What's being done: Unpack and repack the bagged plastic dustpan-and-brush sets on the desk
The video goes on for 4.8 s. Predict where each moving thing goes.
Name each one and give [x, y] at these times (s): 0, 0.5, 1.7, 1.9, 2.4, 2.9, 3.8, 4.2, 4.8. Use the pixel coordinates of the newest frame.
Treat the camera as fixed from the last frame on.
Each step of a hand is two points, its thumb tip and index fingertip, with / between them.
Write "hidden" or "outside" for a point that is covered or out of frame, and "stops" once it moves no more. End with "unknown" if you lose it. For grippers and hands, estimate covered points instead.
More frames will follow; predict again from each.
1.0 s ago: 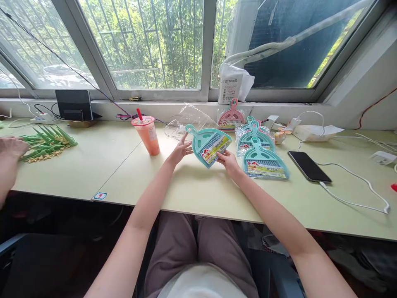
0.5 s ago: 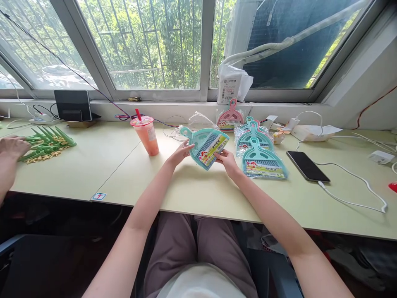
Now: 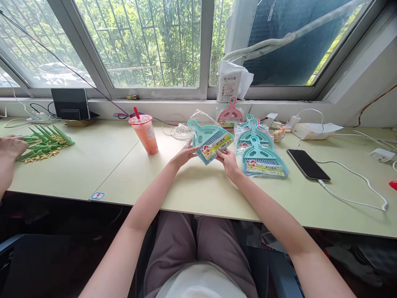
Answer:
teal dustpan-and-brush set: [209, 141] [210, 140] [215, 142] [218, 140] [215, 142] [215, 139] [204, 140] [200, 141] [204, 143]
clear plastic bag: [202, 127] [206, 130] [214, 134] [217, 135] [215, 139] [215, 139] [204, 143] [200, 144] [204, 146]
left hand: [201, 147]/[201, 136] [207, 153]/[206, 144] [211, 150]/[212, 146] [216, 155]/[219, 154] [213, 154]/[210, 149] [214, 153]/[214, 151] [197, 149]/[199, 145] [188, 148]/[191, 145] [196, 157]/[195, 154]
right hand: [215, 149]/[217, 148] [214, 152]/[217, 149] [225, 145]/[228, 145] [228, 144]/[230, 145] [227, 147]/[228, 147] [222, 149]/[227, 144] [226, 145]/[221, 144] [216, 149]/[215, 142] [220, 145]/[220, 149]

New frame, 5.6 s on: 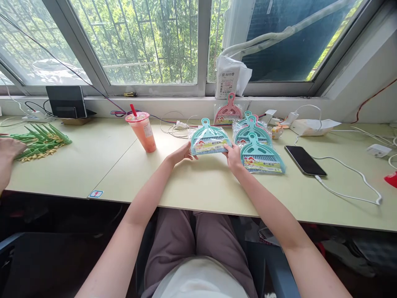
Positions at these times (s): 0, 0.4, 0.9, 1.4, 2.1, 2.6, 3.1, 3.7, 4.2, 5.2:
teal dustpan-and-brush set: [209, 139] [208, 137] [213, 134] [293, 175] [263, 146] [261, 136] [263, 128] [264, 129] [267, 131] [277, 118]
clear plastic bag: [209, 141] [208, 138] [213, 135] [293, 177] [263, 147] [261, 137] [263, 129] [264, 130] [267, 132] [277, 118]
left hand: [194, 143]/[200, 145] [200, 143]/[198, 143] [199, 138]/[196, 138] [264, 186]/[258, 176] unknown
right hand: [224, 144]/[224, 140] [223, 145]/[225, 142] [217, 142]/[224, 131] [294, 189]/[292, 177] [268, 159]/[278, 150] [268, 150]/[277, 138] [269, 142]/[278, 133] [273, 143]/[283, 134] [256, 133]/[257, 124] [286, 127]/[282, 121]

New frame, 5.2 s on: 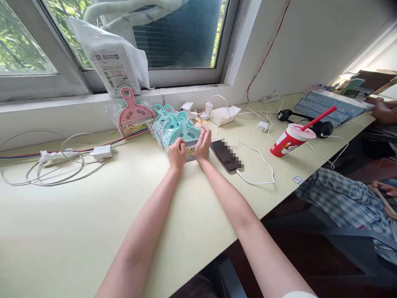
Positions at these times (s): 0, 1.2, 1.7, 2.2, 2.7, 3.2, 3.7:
teal dustpan-and-brush set: [185, 137] [183, 145] [184, 144] [185, 143] [184, 143] [191, 156] [191, 156]
clear plastic bag: [185, 138] [182, 146] [183, 145] [184, 144] [184, 144] [190, 157] [190, 157]
pink dustpan: [135, 116] [134, 117] [135, 116] [132, 111] [76, 125] [102, 167] [107, 172]
pink brush with white bristles: [135, 118] [135, 119] [135, 118] [132, 113] [79, 126] [102, 169] [109, 174]
clear plastic bag: [131, 117] [132, 117] [132, 116] [130, 112] [77, 125] [102, 170] [105, 177]
colorful paper label card: [137, 127] [136, 129] [136, 128] [131, 122] [94, 141] [117, 175] [121, 187]
left hand: [181, 143]/[185, 147] [121, 132]/[116, 129] [122, 129]/[116, 128] [112, 114]/[108, 112] [55, 141]/[67, 136] [99, 181]/[100, 174] [110, 192]/[110, 173]
right hand: [204, 132]/[199, 124] [183, 137]/[181, 130] [184, 137]/[181, 130] [185, 137]/[181, 130] [186, 137]/[183, 130] [183, 144]/[177, 143] [121, 202]/[107, 195]

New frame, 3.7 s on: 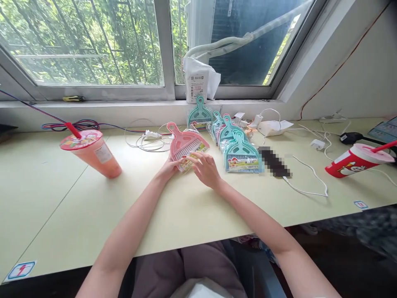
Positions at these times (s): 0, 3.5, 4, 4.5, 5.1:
pink dustpan: [186, 147] hidden [177, 148] [186, 147] [172, 142]
pink brush with white bristles: [187, 148] hidden [178, 149] [186, 148] [172, 143]
clear plastic bag: [187, 148] hidden [178, 150] [187, 148] [174, 145]
colorful paper label card: [189, 160] hidden [181, 159] [191, 155] [179, 148]
right hand: [193, 166]/[186, 159] [288, 191]/[312, 181] [287, 184]/[304, 174] [254, 167]/[264, 151] [188, 155]/[187, 158]

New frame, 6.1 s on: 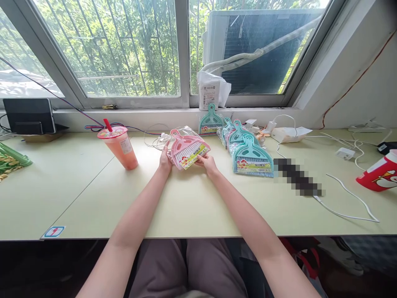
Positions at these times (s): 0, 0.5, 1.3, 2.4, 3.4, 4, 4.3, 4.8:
pink dustpan: [187, 150] [190, 155] [198, 147] [206, 145] [197, 150] [195, 148] [176, 143] [183, 140]
pink brush with white bristles: [187, 151] [191, 153] [199, 147] [206, 145] [197, 150] [195, 149] [177, 146] [185, 143]
clear plastic bag: [185, 149] [181, 152] [174, 138] [169, 142] [147, 141] [148, 145] stops
colorful paper label card: [194, 156] [197, 159] [205, 152] [213, 149] [204, 154] [201, 155] [205, 163] [204, 168]
left hand: [167, 144]/[170, 140] [170, 152]/[164, 147] [164, 144]/[162, 143] [155, 140]/[170, 143] [159, 150]/[160, 148] [186, 149]/[190, 152] [166, 142]/[170, 145] [178, 147]/[178, 145]
right hand: [193, 154]/[196, 155] [198, 156]/[201, 155] [206, 152]/[209, 154] [215, 148]/[216, 152] [208, 155]/[208, 153] [203, 156]/[204, 154] [213, 159]/[214, 148] [200, 154]/[199, 147]

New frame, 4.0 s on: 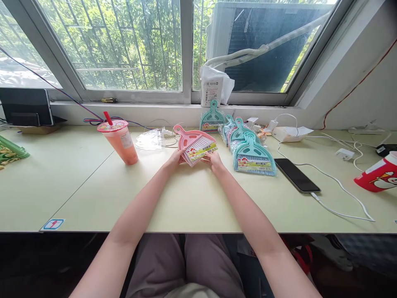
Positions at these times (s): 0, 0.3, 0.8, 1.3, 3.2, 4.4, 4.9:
pink dustpan: [196, 145] [177, 138] [185, 136] [201, 147] [179, 159] [193, 167] [193, 169]
pink brush with white bristles: [196, 146] [179, 142] [186, 139] [200, 150] [206, 168] [196, 164] [194, 167]
colorful paper label card: [202, 151] [206, 160] [205, 165] [205, 165] hidden hidden hidden
left hand: [188, 145]/[191, 148] [167, 138]/[171, 140] [179, 142]/[179, 141] [195, 149]/[196, 146] [170, 151]/[171, 151] [192, 153]/[194, 156] [195, 158]/[195, 159]
right hand: [204, 152]/[206, 150] [214, 156]/[215, 145] [201, 150]/[200, 143] [202, 143]/[205, 144] [204, 158]/[210, 158] [201, 150]/[203, 152] unknown

